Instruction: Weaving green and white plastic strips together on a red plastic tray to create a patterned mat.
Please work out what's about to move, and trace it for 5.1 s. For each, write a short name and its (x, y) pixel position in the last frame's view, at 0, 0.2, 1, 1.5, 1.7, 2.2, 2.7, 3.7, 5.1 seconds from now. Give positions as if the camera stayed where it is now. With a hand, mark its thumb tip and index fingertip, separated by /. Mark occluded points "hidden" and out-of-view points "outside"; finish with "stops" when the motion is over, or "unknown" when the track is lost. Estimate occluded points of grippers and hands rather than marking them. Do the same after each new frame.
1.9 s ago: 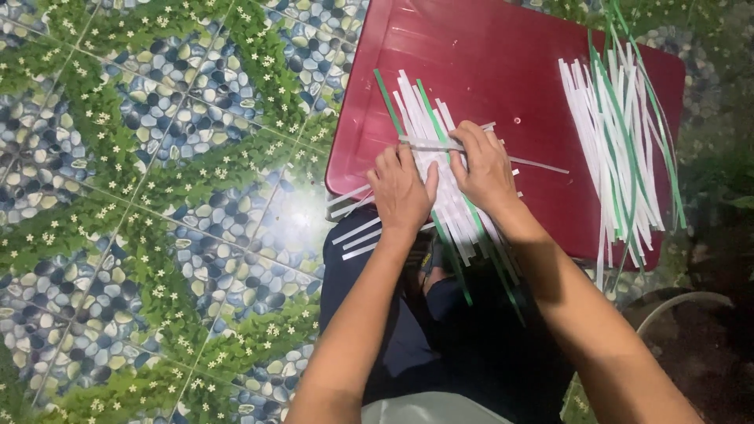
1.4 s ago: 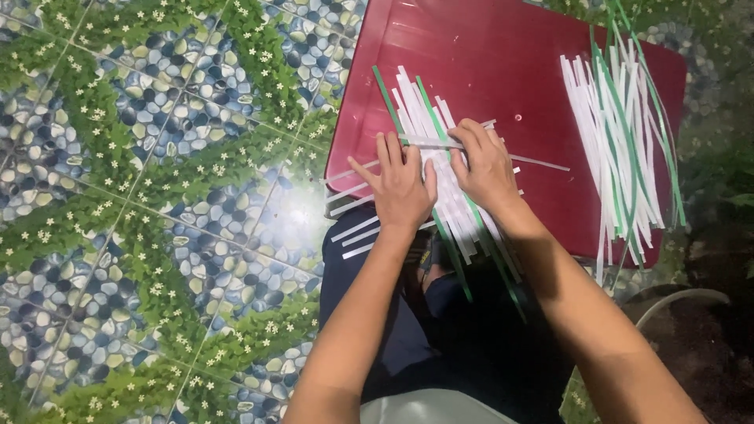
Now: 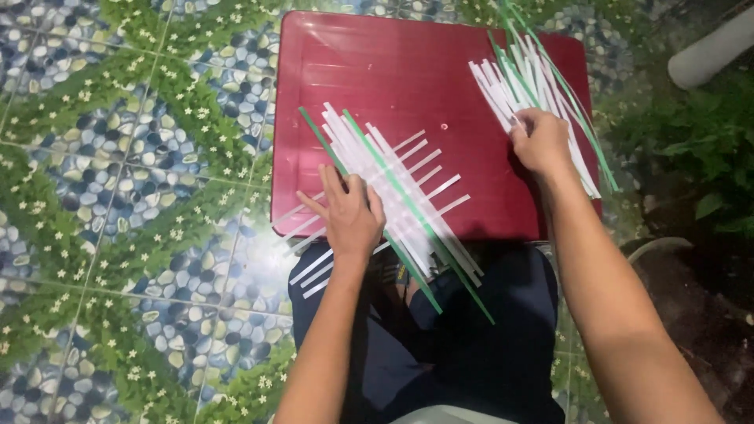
woven mat of white and green strips: (386, 205) (386, 204) (389, 188) stops
long green plastic strip: hidden hidden hidden hidden hidden (540, 88) (557, 142) (518, 132) (518, 119)
left hand: (369, 190)/(353, 187) (373, 187)/(357, 183) (377, 171)/(357, 149) (379, 172)/(360, 149) (379, 171)/(359, 149) (401, 158)/(378, 117) (425, 179)/(404, 144) stops
right hand: (516, 127)/(516, 117) (513, 129)/(509, 124) (549, 125)/(545, 124) (532, 112)/(530, 109) (530, 113)/(528, 113) (548, 68)/(543, 61) (489, 127)/(478, 116) (457, 119)/(440, 118) (433, 117)/(427, 114)

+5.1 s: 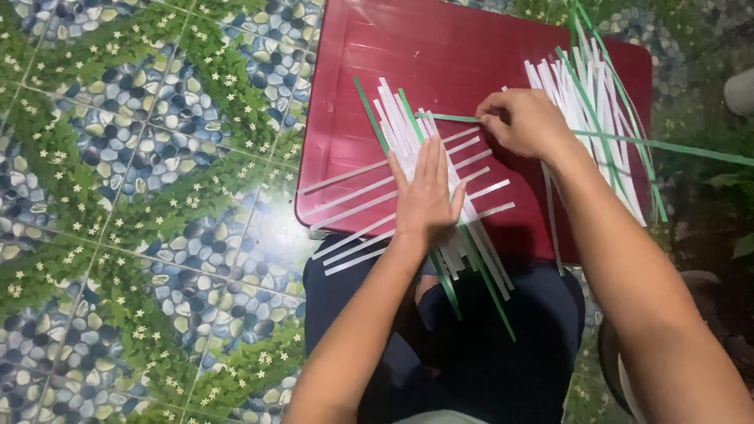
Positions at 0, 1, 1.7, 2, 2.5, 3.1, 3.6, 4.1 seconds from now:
long green plastic strip: (583, 133) (575, 119) (566, 117) (565, 134) (563, 124) (552, 109) (550, 107) (543, 119)
right hand: (486, 119)/(479, 114) (494, 116)/(484, 117) (486, 123)/(468, 119) (460, 132)/(454, 121) (469, 127)/(453, 123) (460, 131)/(446, 124) stops

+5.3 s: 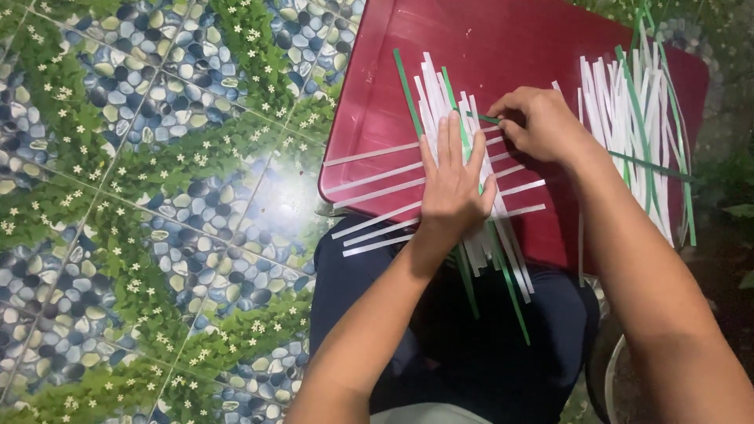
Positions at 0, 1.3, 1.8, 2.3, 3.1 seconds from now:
long green plastic strip: (595, 148) (573, 126) (558, 114) stops
right hand: (503, 125)/(492, 115) (500, 117)/(490, 107) (438, 103)/(423, 73) (442, 111)/(427, 66) (455, 105)/(433, 91)

